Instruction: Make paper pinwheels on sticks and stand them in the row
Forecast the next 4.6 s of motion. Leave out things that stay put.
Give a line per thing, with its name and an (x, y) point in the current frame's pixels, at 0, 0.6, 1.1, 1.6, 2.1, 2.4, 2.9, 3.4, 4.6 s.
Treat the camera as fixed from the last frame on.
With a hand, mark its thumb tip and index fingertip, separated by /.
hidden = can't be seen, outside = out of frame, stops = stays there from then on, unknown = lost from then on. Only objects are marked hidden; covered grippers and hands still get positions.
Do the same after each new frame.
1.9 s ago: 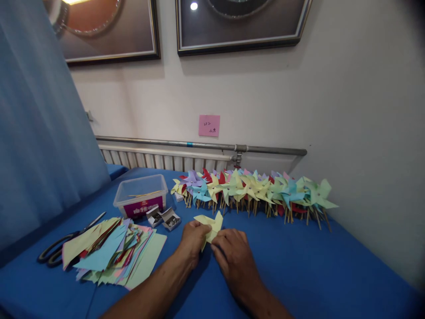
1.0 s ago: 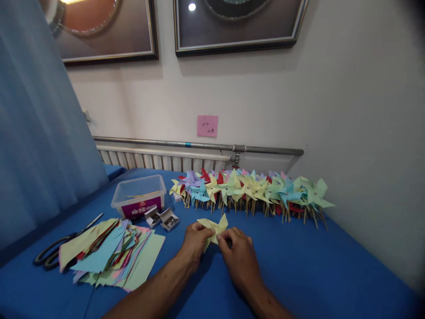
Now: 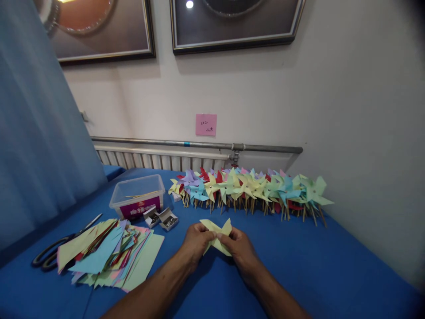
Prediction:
left hand: (219, 234)/(215, 233) (219, 233)/(213, 236) (222, 231)/(213, 236) (197, 218)/(198, 222) (171, 219)/(172, 222) (173, 218)/(178, 219) (173, 221)/(174, 222) (172, 219)/(171, 223) (197, 248)/(201, 254)

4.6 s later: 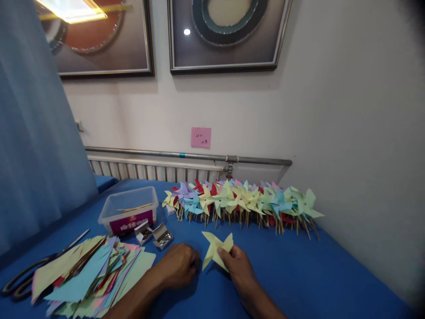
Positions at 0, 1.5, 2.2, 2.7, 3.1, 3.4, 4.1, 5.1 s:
left hand: (190, 267)/(195, 274) (193, 262)/(196, 267) (191, 253)/(191, 259) (210, 247)/(207, 249) (210, 249)/(208, 252) stops

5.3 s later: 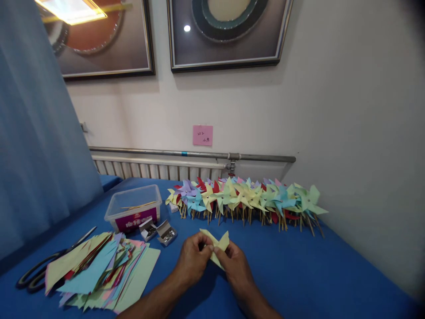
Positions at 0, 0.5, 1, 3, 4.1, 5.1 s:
pale yellow paper pinwheel: (216, 245) (216, 245) (216, 245) (217, 245) (227, 239) (226, 240)
thin wooden stick: hidden hidden hidden (148, 184) (207, 234) (211, 249)
left hand: (212, 246)/(210, 249) (212, 245)/(209, 246) (210, 242)/(206, 242) (149, 191)/(148, 194) (200, 239)/(202, 244) (207, 249)/(211, 256)
right hand: (212, 244)/(210, 239) (214, 244)/(212, 240) (214, 243)/(213, 239) (217, 241)/(219, 239) (223, 238)/(227, 237) (223, 238)/(226, 238)

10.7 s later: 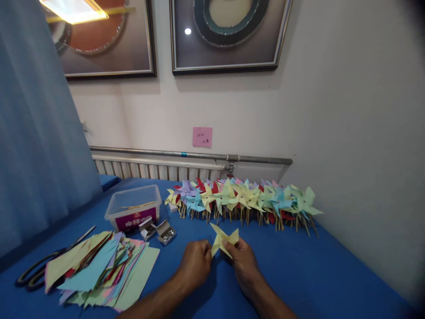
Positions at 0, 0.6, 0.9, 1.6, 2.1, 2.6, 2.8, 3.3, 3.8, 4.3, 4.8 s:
pale yellow paper pinwheel: (224, 241) (224, 241) (224, 240) (223, 238) (223, 239) (223, 238) (223, 239) (224, 239) (224, 239) (224, 239) (230, 234)
right hand: (222, 237)/(221, 236) (222, 237)/(223, 236) (222, 237)/(223, 235) (219, 238)/(223, 234) (220, 237)/(223, 235) (219, 237)/(221, 235) (219, 237)/(221, 236) (219, 237)/(223, 237) (220, 237)/(223, 238) (220, 238)/(223, 237) (227, 230)/(230, 231)

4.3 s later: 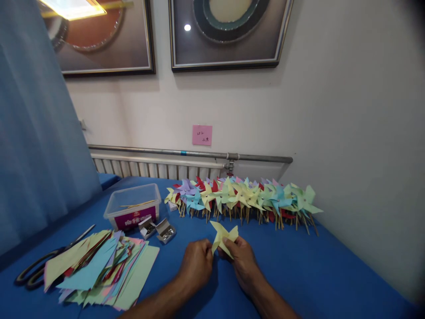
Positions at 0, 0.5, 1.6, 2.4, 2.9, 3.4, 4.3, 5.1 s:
pale yellow paper pinwheel: (224, 237) (229, 232) (226, 216) (222, 217) (223, 219) (242, 214) (305, 202) (308, 201)
thin wooden stick: hidden (213, 248) (218, 245) (216, 245) (217, 247) (238, 240) (306, 223) (312, 223)
small metal thumbtack: hidden hidden (225, 215) (221, 218) (222, 219) (239, 213) hidden hidden
left hand: (208, 249)/(213, 259) (209, 249)/(212, 254) (218, 246)/(214, 253) (219, 249)/(213, 256) (219, 250)/(215, 257) (214, 250)/(211, 258) (215, 255)/(212, 265) (213, 252)/(210, 261)
right hand: (220, 236)/(223, 236) (227, 229)/(230, 230) (216, 237)/(219, 247) (215, 242)/(218, 250) (215, 244)/(218, 250) (238, 235)/(239, 241) (297, 221)/(292, 223) (285, 220)/(283, 227)

